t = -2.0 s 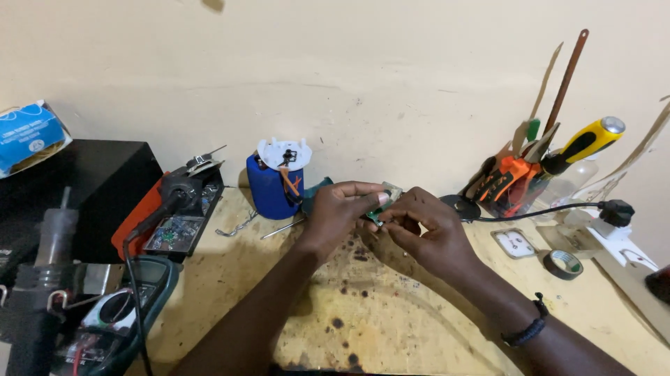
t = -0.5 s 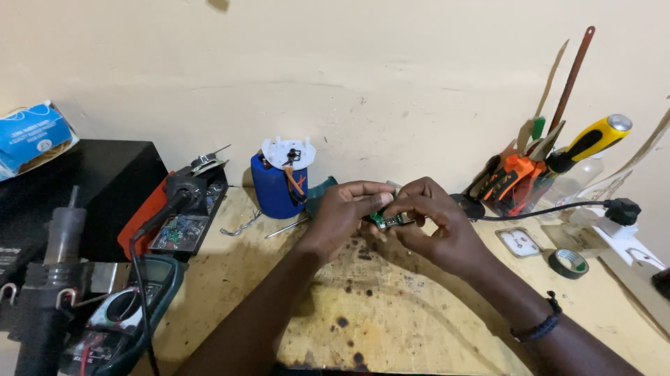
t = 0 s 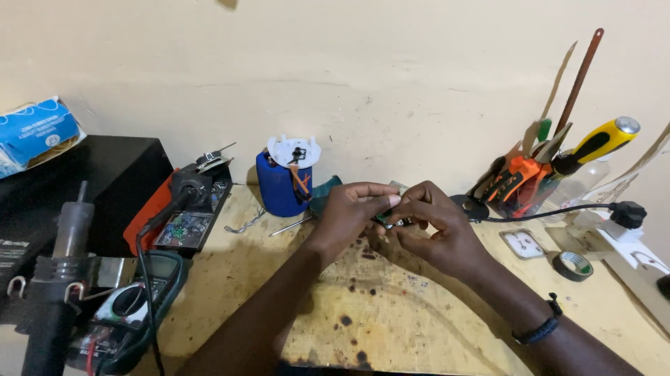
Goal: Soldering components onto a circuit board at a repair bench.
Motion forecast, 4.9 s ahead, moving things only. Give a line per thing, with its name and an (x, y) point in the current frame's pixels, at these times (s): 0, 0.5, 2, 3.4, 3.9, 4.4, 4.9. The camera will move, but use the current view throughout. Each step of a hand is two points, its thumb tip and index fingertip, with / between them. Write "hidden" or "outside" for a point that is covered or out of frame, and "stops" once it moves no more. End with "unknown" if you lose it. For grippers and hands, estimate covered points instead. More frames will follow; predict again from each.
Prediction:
small green circuit board: (386, 220) (385, 219) (385, 218) (391, 201) stops
left hand: (397, 198)/(399, 189) (394, 197)/(398, 189) (394, 199)/(399, 189) (389, 217)/(398, 178) (392, 217)/(399, 178) (394, 218)/(400, 176) (384, 215)/(395, 178)
right hand: (395, 227)/(389, 217) (395, 227)/(388, 219) (397, 228)/(386, 221) (398, 224)/(393, 214) (399, 223)/(395, 213) (402, 223)/(397, 209) (433, 207)/(433, 200)

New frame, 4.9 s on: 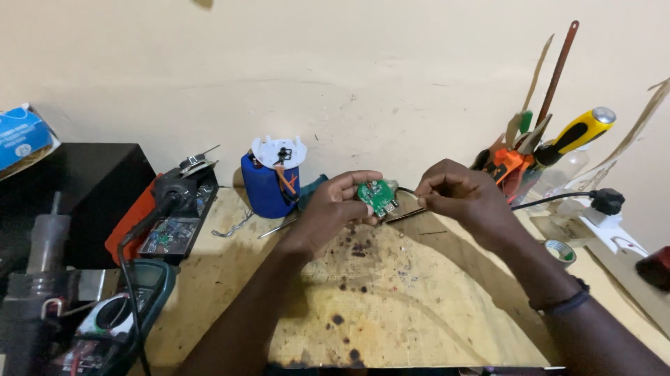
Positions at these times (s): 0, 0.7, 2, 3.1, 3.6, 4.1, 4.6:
small green circuit board: (378, 196) (383, 248) (381, 251) (384, 255) (376, 254) stops
black corded soldering iron: (152, 217) (152, 217) (134, 213) (134, 215) (408, 76) (418, 159) (391, 181)
brown sandpaper piece with green backing: (312, 190) (312, 190) (312, 190) (312, 190) (312, 190) (328, 183) (336, 222)
left hand: (369, 213)/(380, 175) (387, 248)/(385, 228) (396, 245)/(389, 228) (394, 237)/(387, 246) (353, 210)/(339, 226) (333, 191)/(329, 207) (313, 201)/(325, 225)
right hand: (418, 202)/(418, 195) (416, 171)/(414, 173) (143, 240)/(115, 235) (155, 222)/(134, 233) (411, 64)/(415, 63) (446, 128)/(435, 139) (390, 170)/(398, 168)

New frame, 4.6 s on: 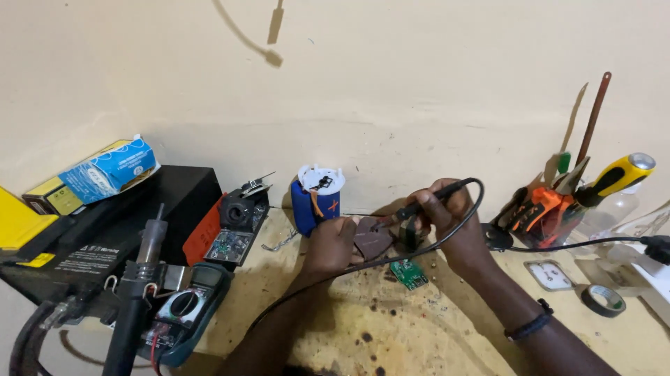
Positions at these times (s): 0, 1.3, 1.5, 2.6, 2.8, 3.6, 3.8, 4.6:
black corded soldering iron: (424, 204) (415, 213) (413, 217) (415, 221) (416, 218) (449, 194) (419, 215) (426, 212)
brown sandpaper piece with green backing: (372, 238) (364, 253) (367, 252) (364, 254) (363, 252) (364, 254) (362, 255) (362, 263)
left hand: (352, 219)/(362, 241) (353, 243)/(357, 245) (354, 242)/(359, 242) (355, 245)/(358, 246) (355, 246)/(358, 248) (354, 249)/(361, 246) (352, 251)/(359, 247) (356, 276)/(350, 268)
right hand: (423, 194)/(431, 192) (395, 228)/(396, 218) (388, 233)/(388, 222) (392, 236)/(392, 223) (399, 233)/(399, 220) (443, 187)/(448, 193) (397, 227)/(405, 228) (406, 215)/(415, 216)

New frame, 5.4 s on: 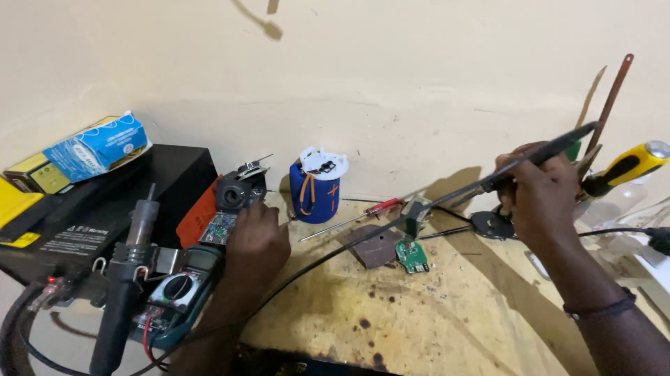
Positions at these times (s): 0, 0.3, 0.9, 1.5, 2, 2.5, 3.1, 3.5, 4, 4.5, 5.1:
black corded soldering iron: (508, 174) (505, 181) (506, 183) (491, 187) (490, 190) (489, 190) (465, 197) (462, 198) (461, 200) (475, 195) (493, 186)
crumpled silver solder wire: (287, 221) (292, 220) hidden hidden (373, 216) (372, 220) (380, 222) (382, 223) (382, 223) (371, 221) hidden
left hand: (277, 216)/(273, 226) (277, 219)/(278, 229) (387, 230)/(395, 226) (377, 226)/(373, 231) (395, 226)/(392, 218) (395, 228)/(395, 218) (392, 233)/(395, 226) (390, 233)/(394, 226) (391, 234)/(396, 228) (386, 230)/(390, 223) (409, 266)/(415, 244)
right hand: (506, 157)/(510, 165) (494, 167)/(492, 181) (491, 169)/(497, 177) (479, 174)/(484, 181) (478, 176)/(484, 181) (479, 171)/(485, 177) (457, 186)/(461, 195) (452, 186)/(454, 198) (453, 188)/(454, 194) (466, 182)/(466, 192) (479, 175)/(484, 182)

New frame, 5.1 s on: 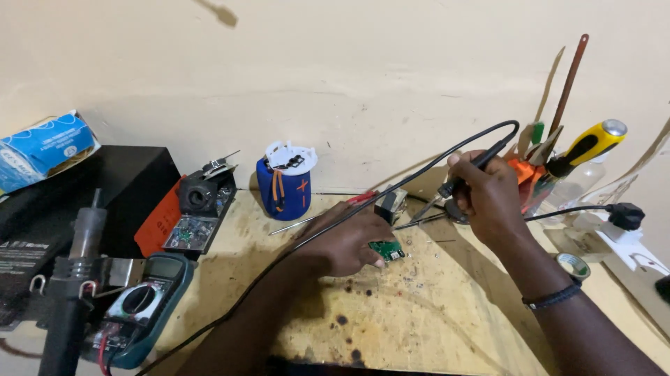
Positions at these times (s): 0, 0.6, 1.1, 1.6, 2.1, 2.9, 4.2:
small green circuit board: (386, 250) (382, 226) (359, 204) stops
black corded soldering iron: (465, 173) (460, 166) (443, 185) (436, 192) stops
left hand: (386, 259)/(392, 236) (388, 228)/(389, 222) (357, 197)/(363, 191) stops
right hand: (451, 162)/(456, 169) (452, 154)/(459, 156) (420, 186)/(440, 175) (412, 191)/(434, 184) (408, 192)/(428, 187) (409, 195)/(426, 188) (408, 198)/(425, 189)

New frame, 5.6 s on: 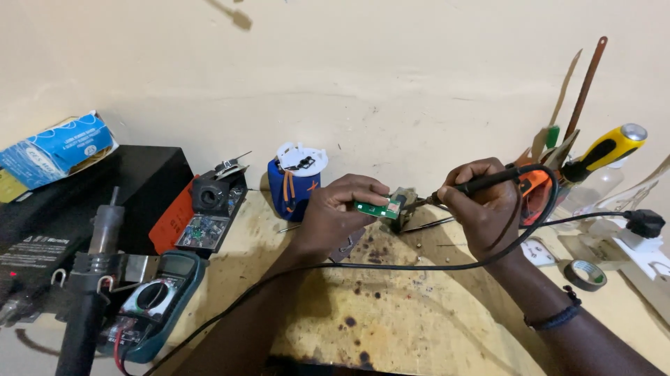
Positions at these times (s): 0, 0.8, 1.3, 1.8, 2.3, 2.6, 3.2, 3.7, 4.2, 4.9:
small green circuit board: (378, 208) (384, 210) (384, 210) (384, 211) (378, 209) (364, 199) stops
black corded soldering iron: (464, 188) (464, 188) (462, 189) (462, 190) (463, 190) (457, 192) (445, 196) stops
left hand: (382, 212)/(386, 198) (390, 221)/(393, 203) (388, 219)/(393, 204) (389, 219)/(392, 203) (385, 211)/(386, 197) (371, 203)/(372, 198) stops
right hand: (439, 186)/(460, 180) (438, 188)/(456, 182) (434, 189)/(454, 183) (433, 189)/(453, 183) (435, 188)/(457, 182) (432, 192)/(450, 185) (419, 199)/(435, 189) (420, 197)/(436, 189) (417, 198)/(432, 193) (414, 199)/(430, 193)

